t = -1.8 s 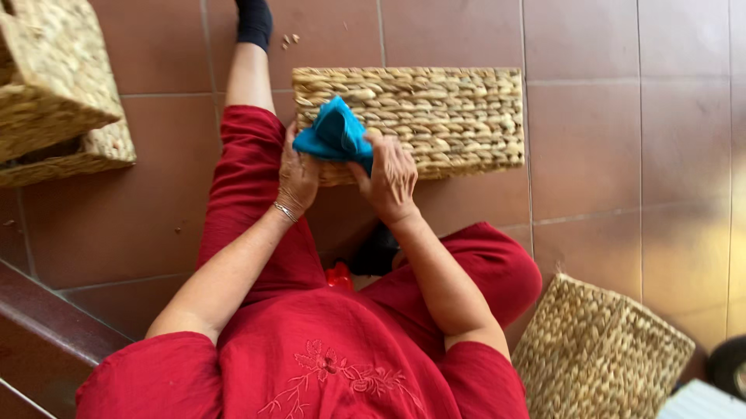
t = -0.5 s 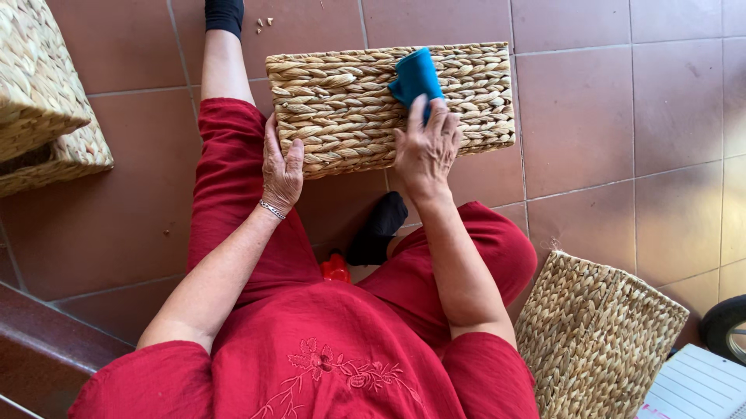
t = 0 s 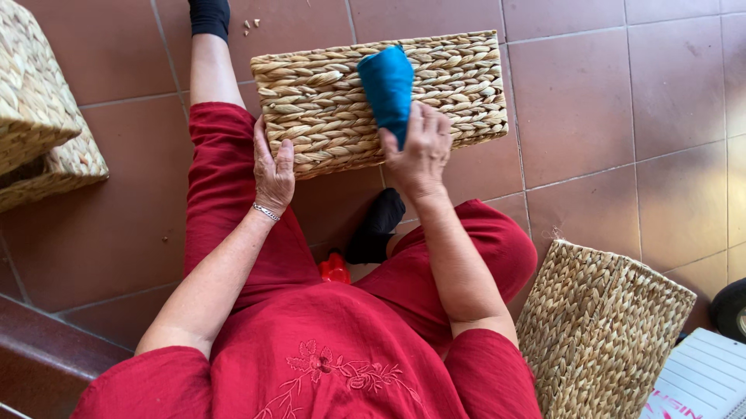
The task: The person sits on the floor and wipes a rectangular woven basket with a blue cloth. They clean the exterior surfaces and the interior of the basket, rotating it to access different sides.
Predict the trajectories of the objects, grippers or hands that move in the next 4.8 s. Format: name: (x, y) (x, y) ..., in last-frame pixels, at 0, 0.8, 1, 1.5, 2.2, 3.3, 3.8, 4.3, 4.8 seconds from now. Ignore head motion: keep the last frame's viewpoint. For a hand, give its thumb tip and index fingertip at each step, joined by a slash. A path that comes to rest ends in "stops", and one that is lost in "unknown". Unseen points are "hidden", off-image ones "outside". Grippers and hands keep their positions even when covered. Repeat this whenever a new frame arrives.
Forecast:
rectangular woven basket: (380, 102) (373, 105) (376, 100) (382, 103) (388, 95) (385, 80) stops
blue cloth: (388, 88) (464, 87) (288, 139) (457, 47) (462, 59) (454, 43) (315, 78) (438, 49) (325, 71)
left hand: (286, 139)/(261, 110) (280, 144)/(260, 116) (279, 142)/(258, 114) (285, 139)/(262, 112) (296, 117)/(268, 87) (299, 99)/(262, 81) (296, 96)/(261, 78) (299, 96)/(265, 81) (292, 74)/(285, 58)
right hand: (385, 130)/(416, 98) (434, 108)/(482, 93) (285, 189)/(308, 141) (435, 67)/(480, 44) (451, 92)/(487, 56) (443, 74)/(469, 57) (336, 113)/(336, 78) (438, 80)/(460, 36) (319, 83)/(329, 44)

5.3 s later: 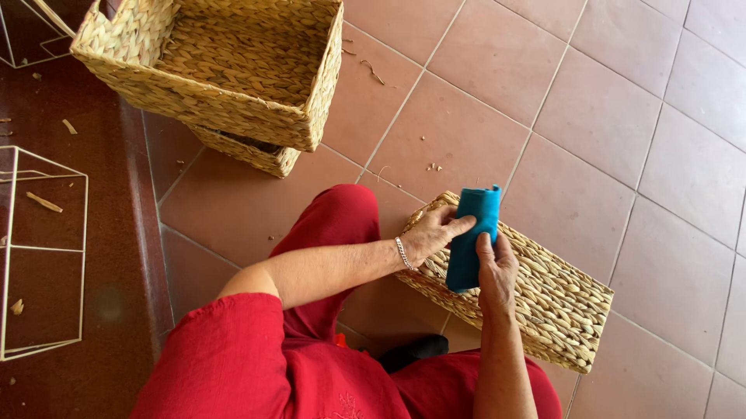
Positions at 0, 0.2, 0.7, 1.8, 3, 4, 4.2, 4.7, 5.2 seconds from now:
blue cloth: (472, 236) (483, 233) (489, 244) (503, 237) (492, 246) (495, 238) (496, 239) (487, 240) (487, 244)
left hand: (474, 219)/(471, 220) (484, 226)/(475, 212) (487, 230)/(478, 210) (494, 249)/(492, 227) (484, 238)/(482, 227) (474, 236)/(493, 238) (476, 232)/(499, 247) (487, 241)/(495, 249) (495, 235)/(503, 240)
right hand: (484, 233)/(483, 224) (509, 230)/(508, 217) (527, 235)/(499, 219) (520, 234)/(520, 233) (522, 239)/(509, 232) (488, 258)/(510, 254) (484, 260)/(501, 254) (473, 261)/(502, 243) (484, 249)/(501, 224)

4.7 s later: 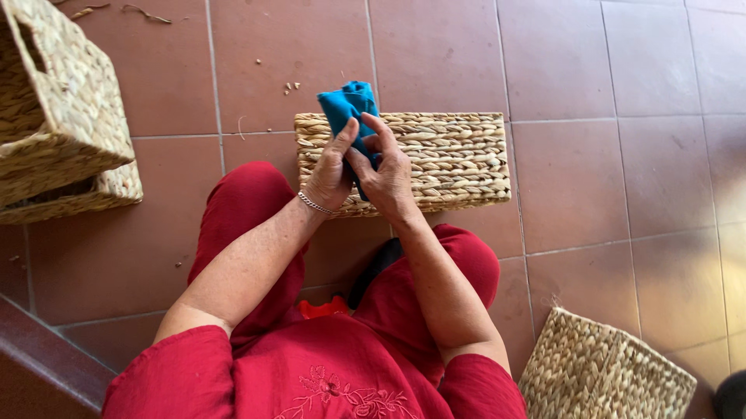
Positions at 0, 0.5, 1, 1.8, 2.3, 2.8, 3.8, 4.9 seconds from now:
blue cloth: (352, 122) (357, 126) (330, 102) (329, 103) (348, 126) (476, 133) (365, 127) (369, 136)
left hand: (350, 124)/(368, 126) (357, 113)/(373, 112) (325, 83)/(337, 87) (340, 101)/(338, 96) (360, 132)/(361, 116) (316, 142)/(291, 118) (298, 147)/(300, 138) (295, 159)/(295, 147)
right hand: (351, 152)/(366, 116) (353, 133)/(355, 98) (336, 148)/(353, 118) (342, 142)/(355, 127) (348, 160)/(366, 118) (463, 149)/(494, 143) (370, 156)/(388, 139) (372, 174)/(391, 140)

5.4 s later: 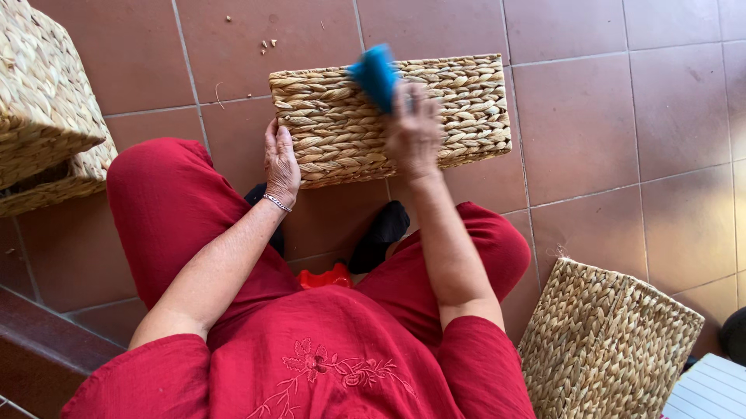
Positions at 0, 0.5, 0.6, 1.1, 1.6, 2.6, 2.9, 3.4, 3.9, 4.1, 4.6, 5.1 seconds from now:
rectangular woven basket: (392, 120) (389, 121) (389, 118) (385, 121) (370, 114) (305, 126) (332, 89) (332, 100) (330, 90) (327, 101) (334, 97) (329, 105)
blue cloth: (375, 78) (318, 105) (290, 131) (522, 105) (511, 104) (412, 63) (458, 19) (376, 64) (242, 144) (383, 52) (240, 134) (446, 57)
left hand: (281, 123)/(279, 111) (276, 128)/(278, 116) (273, 129)/(277, 115) (280, 127)/(278, 114) (251, 129)/(248, 117) (284, 11)/(276, 46) (240, 34)/(242, 73) (241, 54)/(246, 88) (217, 24)/(230, 76) (235, 39)/(254, 68) (210, 33)/(230, 84) (237, 42)/(245, 88)
right hand: (398, 109)/(405, 72) (349, 140)/(348, 107) (328, 164)/(320, 130) (514, 113)/(527, 107) (514, 106)/(505, 101) (413, 109)/(440, 72) (442, 73)/(480, 37) (386, 105)/(411, 73) (283, 187)/(281, 150) (394, 100)/(411, 61) (265, 182)/(271, 145) (422, 101)/(459, 74)

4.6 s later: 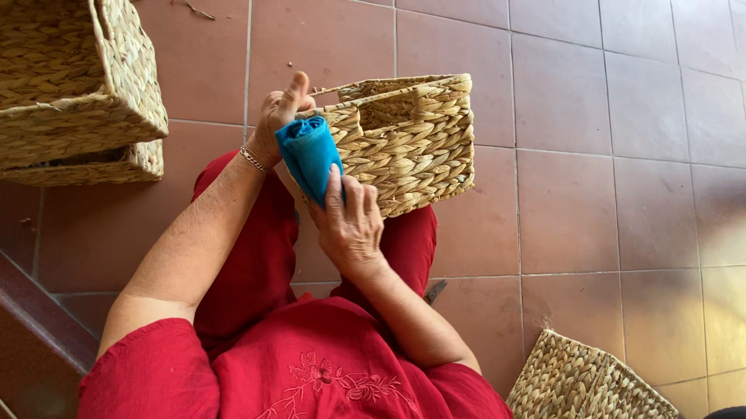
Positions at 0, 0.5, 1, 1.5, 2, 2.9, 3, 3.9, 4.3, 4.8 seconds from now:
rectangular woven basket: (385, 145) (376, 151) (384, 148) (377, 147) (379, 148) (378, 133) (375, 131) (373, 146) stops
blue cloth: (310, 157) (480, 134) (375, 156) (459, 145) (461, 153) (478, 121) (475, 116) (444, 122) (382, 146) (515, 129)
left hand: (306, 79)/(303, 118) (320, 89)/(311, 124) (322, 92)/(328, 117) (350, 106)/(346, 113) (366, 120)/(351, 119) (377, 92)/(348, 116) (375, 90)/(348, 111) (369, 86)/(342, 115) (363, 89)/(343, 106) (366, 96)/(334, 110)
right hand: (316, 201)/(336, 171) (454, 163)/(488, 148) (385, 193)/(406, 169) (463, 165)/(465, 148) (456, 174)/(460, 153) (455, 146)/(480, 128) (450, 142)/(480, 124) (423, 154)/(457, 135) (388, 179)/(408, 152) (512, 138)/(511, 133)

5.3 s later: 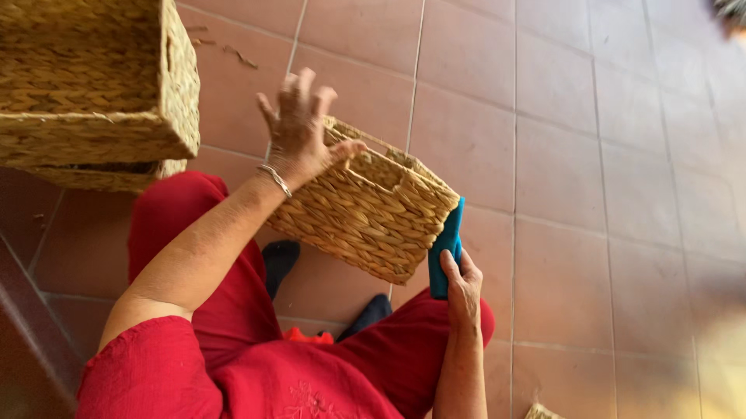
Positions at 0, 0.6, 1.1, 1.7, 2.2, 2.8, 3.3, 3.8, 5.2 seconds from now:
rectangular woven basket: (359, 200) (339, 213) (350, 213) (361, 220) (369, 213) (367, 206) (367, 204) (367, 213) (371, 207)
blue cloth: (445, 244) (403, 266) (349, 261) (403, 238) (318, 257) (297, 254) (404, 224) (314, 253) (366, 201)
left hand: (362, 146)/(326, 99) (269, 180)/(276, 155) (300, 173)/(303, 166) (314, 198)/(306, 187) (320, 196)/(311, 185) (325, 189)/(316, 176) (326, 188)/(317, 176) (325, 194)/(315, 181) (319, 193)/(310, 182)
right hand: (445, 252)/(441, 243) (410, 288)/(414, 266) (359, 287)/(367, 270) (409, 252)/(417, 241) (327, 269)/(335, 264) (300, 273)/(313, 255) (391, 231)/(411, 227) (321, 273)/(325, 244) (352, 194)/(380, 182)

